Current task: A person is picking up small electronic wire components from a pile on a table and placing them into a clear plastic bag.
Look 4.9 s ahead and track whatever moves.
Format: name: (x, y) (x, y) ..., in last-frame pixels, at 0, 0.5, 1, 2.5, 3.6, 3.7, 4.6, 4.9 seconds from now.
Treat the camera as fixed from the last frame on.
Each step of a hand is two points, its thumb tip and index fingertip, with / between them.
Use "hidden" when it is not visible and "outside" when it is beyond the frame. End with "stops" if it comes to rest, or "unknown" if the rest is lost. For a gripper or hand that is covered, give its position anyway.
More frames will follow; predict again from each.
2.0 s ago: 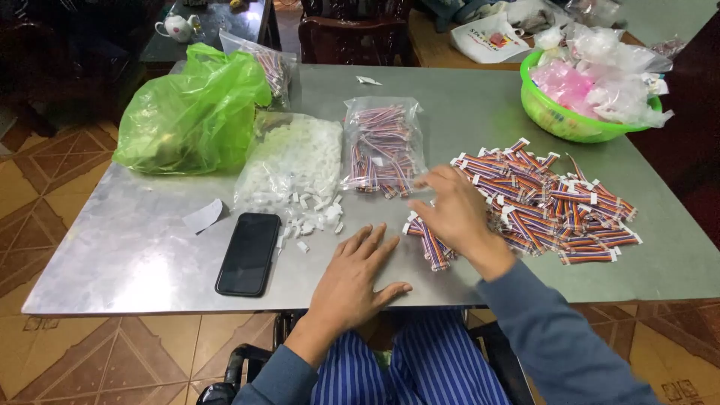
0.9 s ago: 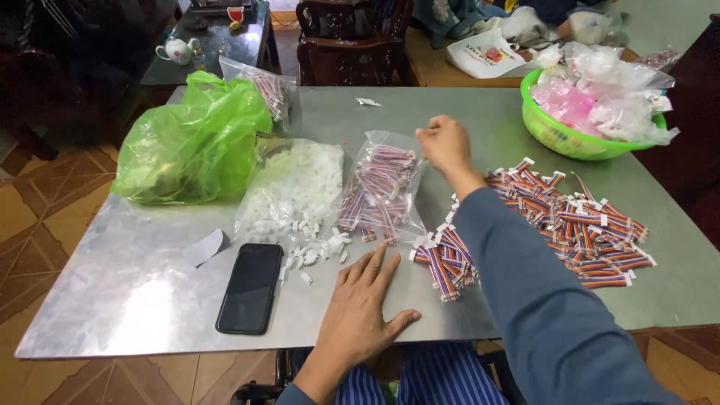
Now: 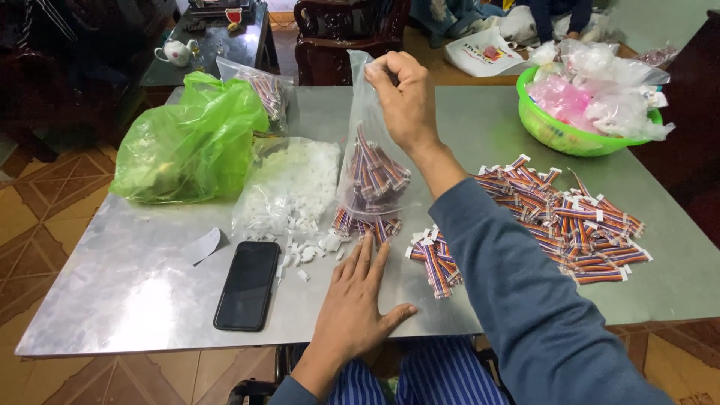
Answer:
clear plastic zip bag: (372, 137) (361, 114) (344, 113) (361, 124) stops
bunch of bare ribbon cables: (371, 188) (371, 205) stops
striped ribbon cable: hidden hidden hidden (394, 226) (426, 200) (418, 205) (385, 262) (391, 266)
left hand: (416, 305)/(387, 242) (416, 304)/(388, 242) (417, 304)/(387, 244) (387, 283)/(381, 271) (381, 277)/(379, 264) (379, 277)/(378, 264) (388, 284)/(371, 256) (396, 293)/(374, 251)
right hand: (370, 66)/(370, 85) (385, 80)/(383, 88) (347, 153)/(359, 133) (396, 235)/(403, 229) (440, 212)/(438, 197) (433, 220)/(432, 205) (378, 282)/(379, 276) (383, 282)/(387, 281)

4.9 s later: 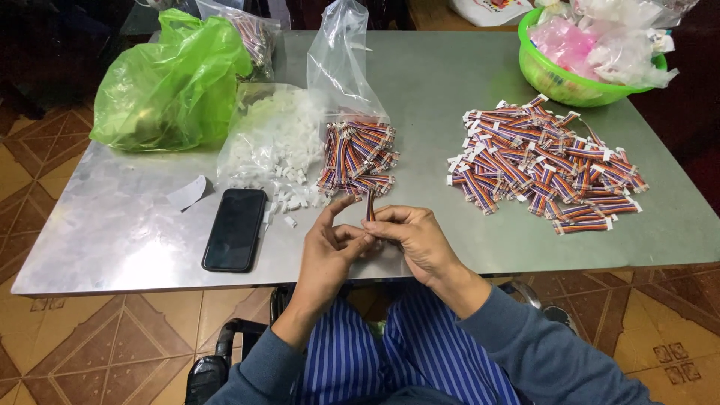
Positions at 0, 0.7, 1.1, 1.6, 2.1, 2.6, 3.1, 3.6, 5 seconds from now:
striped ribbon cable: (371, 211) (374, 243) (375, 249) (370, 229) (369, 226) (375, 217) stops
small white plastic connector: (290, 222) (290, 222) (290, 222) (290, 222) (290, 222) (318, 218) (349, 214) stops
left hand: (375, 238)/(355, 198) (365, 220)/(362, 210) (367, 221)/(367, 226) (359, 214)/(362, 218) (358, 216)/(360, 224) (292, 225)/(291, 220) (349, 217)/(349, 212) (350, 214)/(352, 210) (349, 209)/(355, 199)
right hand: (363, 227)/(366, 227) (358, 235)/(368, 241) (358, 245)/(365, 246) (355, 231)/(356, 232) (351, 222)/(352, 230) (363, 215)/(366, 219) (359, 212)/(362, 216) (366, 211)/(366, 213) (364, 217)/(365, 224)

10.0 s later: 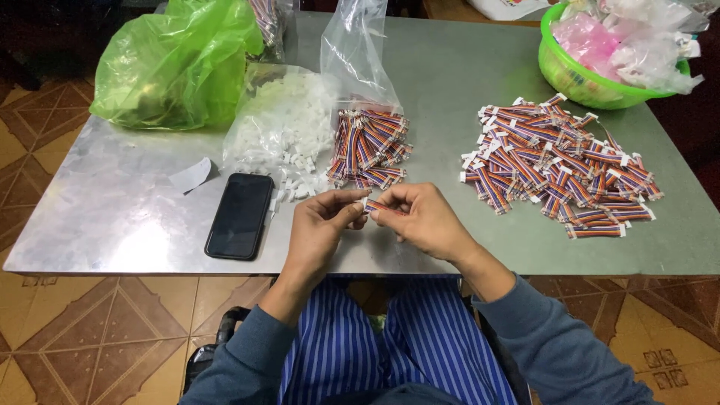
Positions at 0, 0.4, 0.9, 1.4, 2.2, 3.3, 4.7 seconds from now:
striped ribbon cable: (382, 209) (382, 206) (376, 207) (376, 209) (376, 206) (469, 174) (474, 191)
small white plastic connector: (364, 206) (367, 204) (364, 202) (368, 201) hidden hidden (454, 175)
left hand: (361, 205)/(363, 192) (364, 205)/(366, 192) (360, 193)/(366, 199) (366, 194)/(373, 204) (361, 192)/(367, 207) (358, 211)/(365, 206) (377, 214)/(376, 207)
right hand: (372, 218)/(374, 217) (371, 213)/(374, 212) (372, 206)/(371, 205) (374, 200)/(370, 207) (364, 210)/(365, 212) (446, 173)/(455, 167) (387, 192)/(386, 184)

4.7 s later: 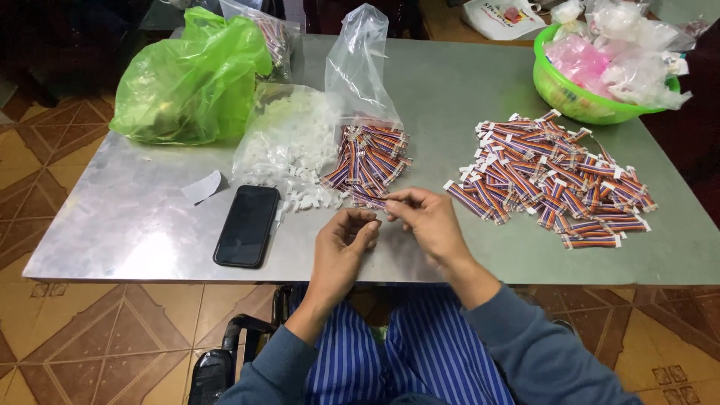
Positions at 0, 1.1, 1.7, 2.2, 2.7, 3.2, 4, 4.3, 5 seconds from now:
striped ribbon cable: (369, 200) (373, 204) (379, 213) (382, 225) (379, 251) (375, 224) (384, 215) (385, 216) (385, 210)
left hand: (376, 223)/(375, 217) (371, 229)/(356, 192) (379, 236)/(361, 192) (379, 241)/(373, 206) (376, 221)/(372, 223) (367, 209)/(366, 213) (299, 215)/(296, 208) (299, 208)/(299, 205) (356, 205)/(356, 199)
right hand: (386, 202)/(385, 195) (365, 223)/(367, 220) (366, 225)/(372, 226) (369, 218)/(377, 223) (362, 245)/(372, 245) (360, 227)/(365, 228) (377, 214)/(378, 215) (374, 216)/(377, 217) (378, 209)/(379, 209)

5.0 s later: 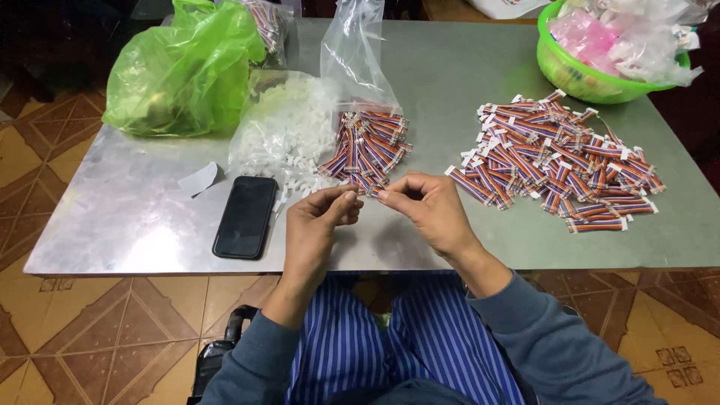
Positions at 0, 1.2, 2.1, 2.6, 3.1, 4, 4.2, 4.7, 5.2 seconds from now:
small white plastic connector: (357, 196) (360, 193) (367, 200) (375, 205) (373, 205) stops
left hand: (355, 193)/(355, 187) (355, 192)/(358, 180) (362, 198)/(366, 186) (370, 203)/(372, 190) (370, 209)/(374, 192) stops
right hand: (377, 196)/(378, 197) (374, 201)/(374, 207) (380, 205)/(376, 209) (384, 211)/(383, 215) (381, 209)/(378, 214) (376, 219)/(378, 219) (376, 217)/(377, 213) stops

